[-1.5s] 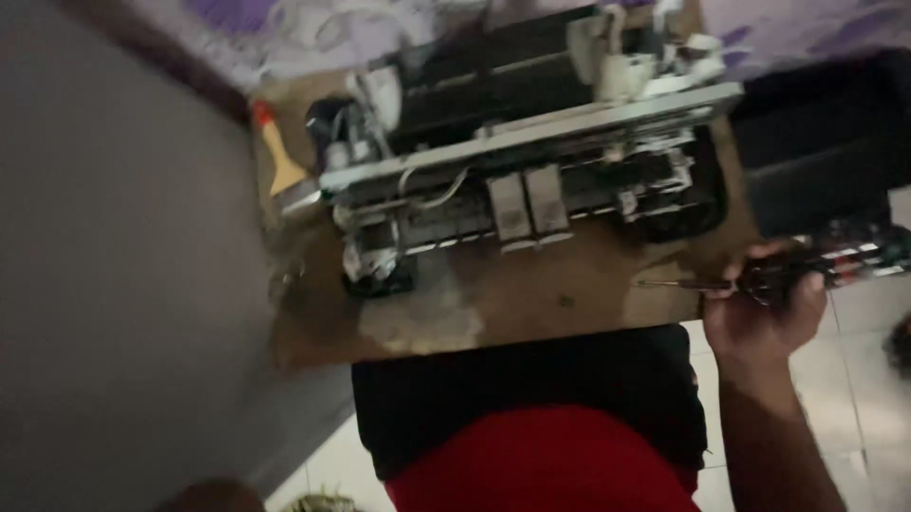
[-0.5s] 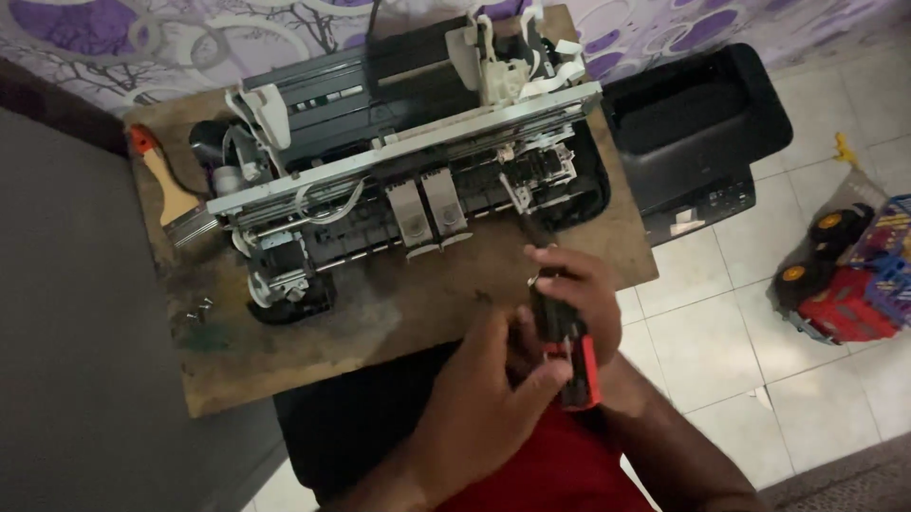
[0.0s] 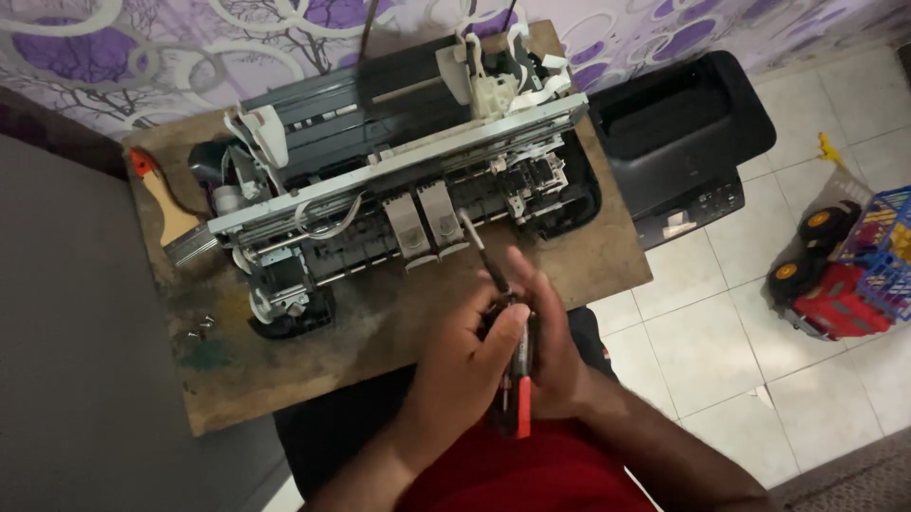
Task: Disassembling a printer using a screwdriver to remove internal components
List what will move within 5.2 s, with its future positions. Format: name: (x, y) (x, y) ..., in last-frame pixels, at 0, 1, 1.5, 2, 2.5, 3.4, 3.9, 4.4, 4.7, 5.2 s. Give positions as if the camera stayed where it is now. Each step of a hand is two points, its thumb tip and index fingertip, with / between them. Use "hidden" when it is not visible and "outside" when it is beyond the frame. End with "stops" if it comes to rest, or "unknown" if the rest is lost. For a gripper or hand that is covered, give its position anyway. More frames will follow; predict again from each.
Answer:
black and red screwdriver: (511, 348) (513, 271) (533, 274) (533, 274) (533, 274) (533, 274) (533, 274) (533, 274) (521, 272) (532, 354)
left hand: (520, 307)/(530, 305) (340, 324)/(334, 302) (248, 280)/(231, 264) (225, 300)/(215, 290) (211, 303)/(202, 293) (205, 319)/(204, 292) (209, 325)/(203, 296) (204, 332)/(200, 314) (211, 354)/(209, 332) (433, 371)/(421, 339)
right hand: (497, 358)/(536, 271) (516, 304)/(515, 252) (632, 160)/(628, 159) (596, 120)/(594, 123) (589, 116)/(595, 125) (591, 119)/(601, 128) (602, 159)/(600, 164) (549, 306)/(568, 281) (524, 303)/(524, 255) (534, 372)/(501, 326)

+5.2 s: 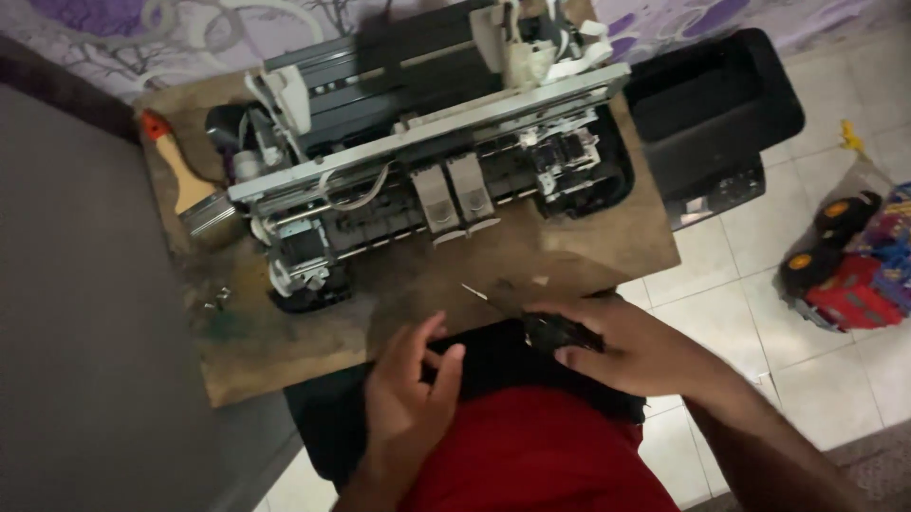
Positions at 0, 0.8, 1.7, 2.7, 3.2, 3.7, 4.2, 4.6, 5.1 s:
black and red screwdriver: (555, 333) (529, 357) (574, 219) (570, 219) (567, 218) (564, 205) (563, 203) (569, 215) (562, 208)
left hand: (455, 346)/(441, 315) (472, 282)/(477, 309) (516, 118)/(527, 71) (513, 117)/(516, 83) (511, 117)/(513, 84) (511, 118)/(515, 82) (515, 116)/(516, 92) (510, 118)/(510, 96) (509, 115)/(513, 89)
right hand: (560, 350)/(525, 303) (548, 369)/(495, 300) (578, 213)/(559, 154) (566, 217)/(551, 156) (562, 218)/(550, 155) (549, 223)/(548, 150) (549, 221)/(546, 151) (564, 213)/(547, 156) (543, 211)/(543, 149)

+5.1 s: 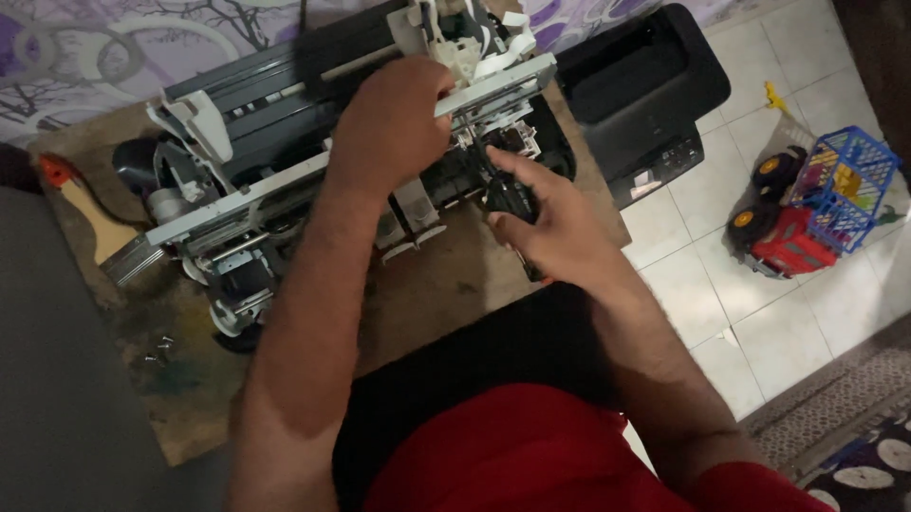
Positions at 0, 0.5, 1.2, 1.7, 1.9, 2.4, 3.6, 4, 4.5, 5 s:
black and red screwdriver: (512, 205) (516, 196) (524, 192) (531, 200) (526, 204) (544, 191) (537, 202) (539, 198) stops
left hand: (447, 117)/(447, 91) (452, 120)/(448, 83) (471, 122)/(472, 123) (515, 161)/(505, 172) (498, 163)/(512, 168) (515, 148)/(529, 161) (504, 145)/(517, 155) (501, 142)/(520, 140) (514, 141)/(552, 144) (518, 158)/(526, 195)
right hand: (493, 212)/(485, 149) (513, 224)/(517, 140) (524, 212)/(545, 136) (513, 196)/(545, 138) (508, 244)/(552, 151) (546, 218)/(559, 168) (534, 237)/(569, 169) (550, 234)/(553, 182) (561, 223)/(589, 160) (536, 220)/(552, 192)

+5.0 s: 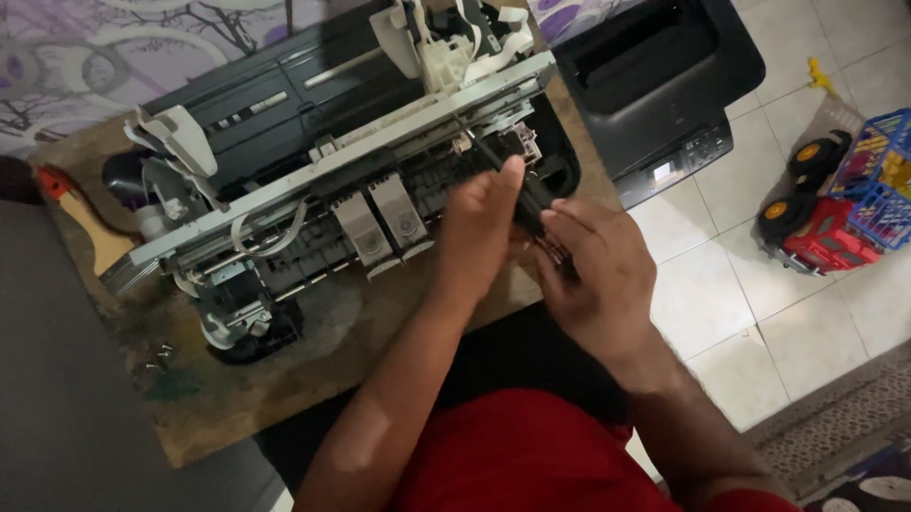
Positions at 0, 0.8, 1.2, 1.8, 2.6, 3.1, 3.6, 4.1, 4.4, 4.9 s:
black and red screwdriver: (531, 208) (535, 226) (531, 222) (528, 223) (523, 223) (518, 213) (511, 208) (517, 211) (513, 204) (516, 203)
left hand: (511, 170)/(522, 208) (536, 186)/(488, 176) (524, 187)/(514, 196) (534, 219)/(489, 190) (440, 129)/(438, 85) (435, 121)/(438, 86) (436, 123)/(436, 85) (437, 122)/(434, 102) (441, 122)/(441, 78) (438, 124)/(440, 88)
right hand: (528, 239)/(543, 212) (521, 256)/(561, 197) (518, 259)/(551, 193) (540, 247)/(531, 197) (527, 245)/(522, 223) (506, 237)/(509, 203) (488, 213)/(528, 192) (499, 237)/(535, 198) (509, 227)/(527, 205) (509, 229)/(547, 184)

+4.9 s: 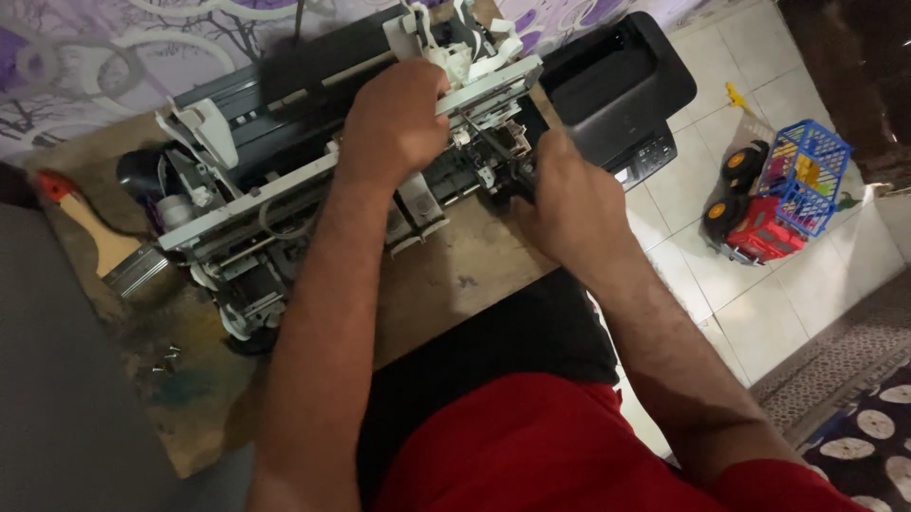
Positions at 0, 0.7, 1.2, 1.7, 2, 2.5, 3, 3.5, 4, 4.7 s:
right hand: (515, 205)/(547, 161) (504, 192)/(539, 151) (509, 190)/(513, 170) (493, 208)/(514, 200) (517, 198)/(503, 159) (518, 213)/(541, 160) (526, 200)/(546, 191) (511, 195)/(520, 150) (511, 204)/(541, 150) (543, 199)/(546, 139)

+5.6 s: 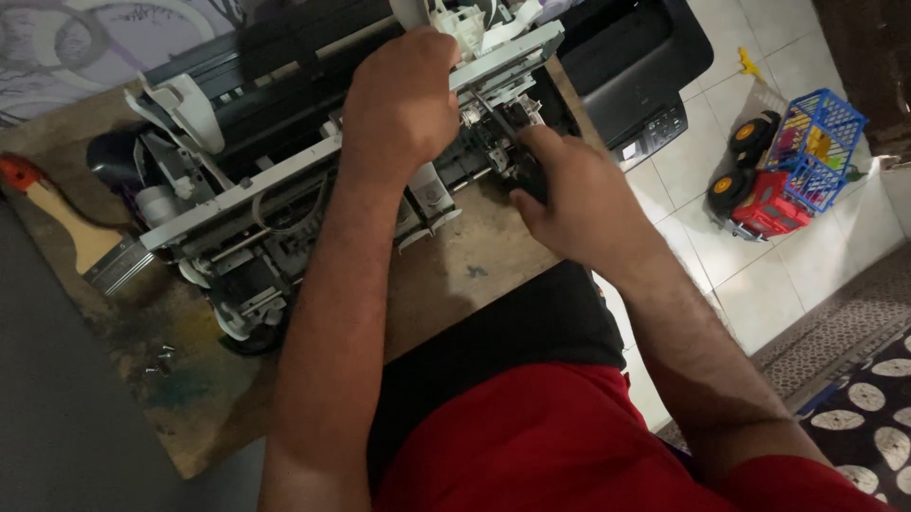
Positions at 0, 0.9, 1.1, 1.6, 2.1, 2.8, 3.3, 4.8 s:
black and red screwdriver: (530, 174) (517, 186) (512, 190) (511, 194) (511, 198) (539, 233) (522, 253) (501, 300)
left hand: (457, 90)/(458, 42) (459, 91)/(457, 46) (459, 89)/(458, 42) (458, 89)/(455, 44) (455, 91)/(453, 58) (456, 86)/(466, 48) (440, 146)/(455, 117) (181, 377)/(144, 372)
right hand: (517, 200)/(517, 148) (508, 208)/(504, 117) (502, 203)/(499, 118) (496, 208)/(496, 126) (498, 213)/(497, 129) (520, 242)/(522, 153) (505, 271)/(493, 181) (492, 319)/(463, 256)

